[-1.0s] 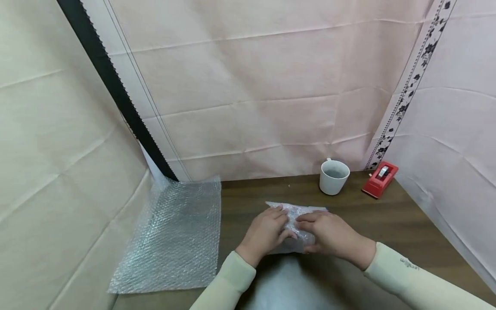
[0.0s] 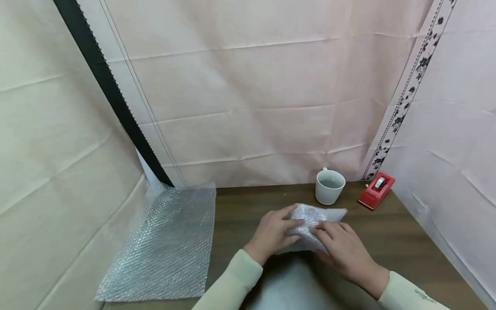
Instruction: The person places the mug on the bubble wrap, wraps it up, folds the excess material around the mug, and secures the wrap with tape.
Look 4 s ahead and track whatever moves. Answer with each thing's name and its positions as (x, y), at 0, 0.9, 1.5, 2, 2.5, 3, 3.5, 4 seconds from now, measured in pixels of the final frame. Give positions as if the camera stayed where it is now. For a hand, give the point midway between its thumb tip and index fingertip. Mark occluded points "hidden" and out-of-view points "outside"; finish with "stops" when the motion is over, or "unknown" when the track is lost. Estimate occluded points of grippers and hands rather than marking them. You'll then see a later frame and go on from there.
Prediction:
bubble-wrapped bundle: (312, 226) (367, 214) (370, 218) (369, 218) (370, 217) (368, 217) stops
left hand: (301, 231) (356, 212) (360, 219) (359, 221) (360, 218) stops
right hand: (311, 241) (363, 222) (379, 191) (371, 194) (372, 192) (369, 195) (370, 216) (360, 235)

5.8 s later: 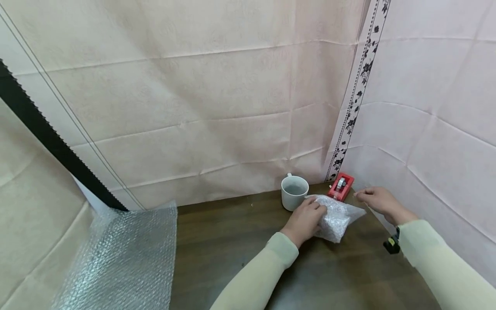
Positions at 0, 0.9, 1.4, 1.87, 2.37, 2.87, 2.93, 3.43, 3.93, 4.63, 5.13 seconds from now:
bubble-wrapped bundle: (335, 217) (332, 217) (333, 218) (331, 218) (331, 220) (329, 223) (329, 223) (324, 226) stops
strip of clear tape: hidden hidden hidden hidden hidden hidden hidden hidden (335, 198) (330, 209) (331, 210)
left hand: (321, 220) (316, 213) (319, 213) (317, 214) (315, 217) (311, 219) (311, 219) (307, 221) (308, 223) (308, 226) (306, 228)

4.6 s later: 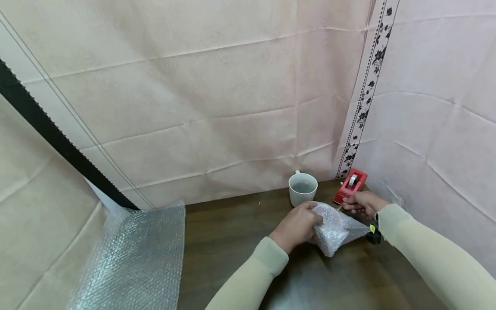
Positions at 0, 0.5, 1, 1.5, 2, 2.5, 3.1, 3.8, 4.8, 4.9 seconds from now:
bubble-wrapped bundle: (333, 229) (333, 230) (332, 229) (327, 236) (320, 240) (319, 243) (301, 241) (301, 241) stops
strip of clear tape: (340, 208) (342, 209) (345, 210) (349, 220) (325, 220) (324, 222) (326, 214) (303, 224) (304, 229) (303, 229)
left hand: (316, 227) (314, 228) (311, 229) (306, 233) (299, 238) (295, 240) (281, 239) (283, 240) (281, 242) (280, 244)
right hand: (343, 203) (341, 208) (344, 213) (348, 213) (323, 222) (323, 223) (324, 219) (306, 229) stops

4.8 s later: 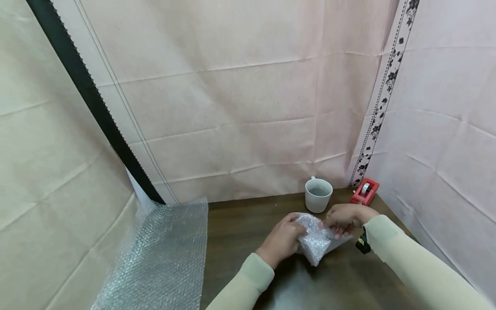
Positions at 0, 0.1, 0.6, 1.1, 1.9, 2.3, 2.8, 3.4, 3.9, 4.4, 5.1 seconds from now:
bubble-wrapped bundle: (317, 239) (317, 239) (317, 238) (300, 232) (272, 221) (267, 220) (262, 209) stops
bubble wrap sheet: (161, 259) (161, 259) (161, 259) (161, 259) (161, 259) (161, 259) (161, 259) (161, 259) (161, 259) (169, 260) (204, 257)
left hand: (300, 236) (299, 238) (299, 240) (289, 235) (262, 225) (248, 222) (244, 209) (243, 206) (188, 232) (155, 276) (194, 276)
right hand: (323, 226) (323, 227) (320, 226) (311, 218) (281, 220) (279, 220) (273, 211) (278, 207) (287, 219) (267, 265) (251, 266)

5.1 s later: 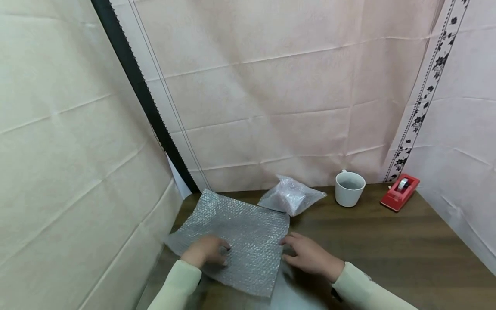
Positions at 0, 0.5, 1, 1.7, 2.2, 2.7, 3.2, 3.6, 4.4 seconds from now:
bubble wrap sheet: (234, 241) (258, 264) (282, 261) (298, 250) stops
left hand: (225, 257) (231, 264) (238, 264) (261, 261) stops
right hand: (279, 252) (293, 265) (319, 265) (342, 259) (340, 255) (339, 200) (338, 187) stops

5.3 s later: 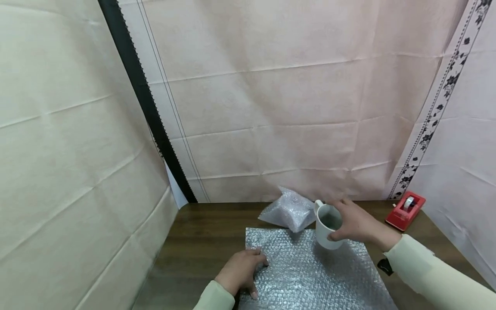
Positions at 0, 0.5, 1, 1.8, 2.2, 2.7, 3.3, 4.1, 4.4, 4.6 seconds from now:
bubble wrap sheet: (308, 271) (308, 271) (308, 271) (308, 271) (308, 271) (308, 271) (308, 271) (308, 271) (308, 271) (311, 283)
white mug: (330, 226) (322, 247) (314, 254) (313, 258) stops
left hand: (261, 282) (261, 281) (262, 287) (261, 292) (262, 292) (261, 291) (262, 290) (238, 235) (241, 235) (250, 241)
right hand: (324, 221) (316, 240) (308, 249) (307, 255) stops

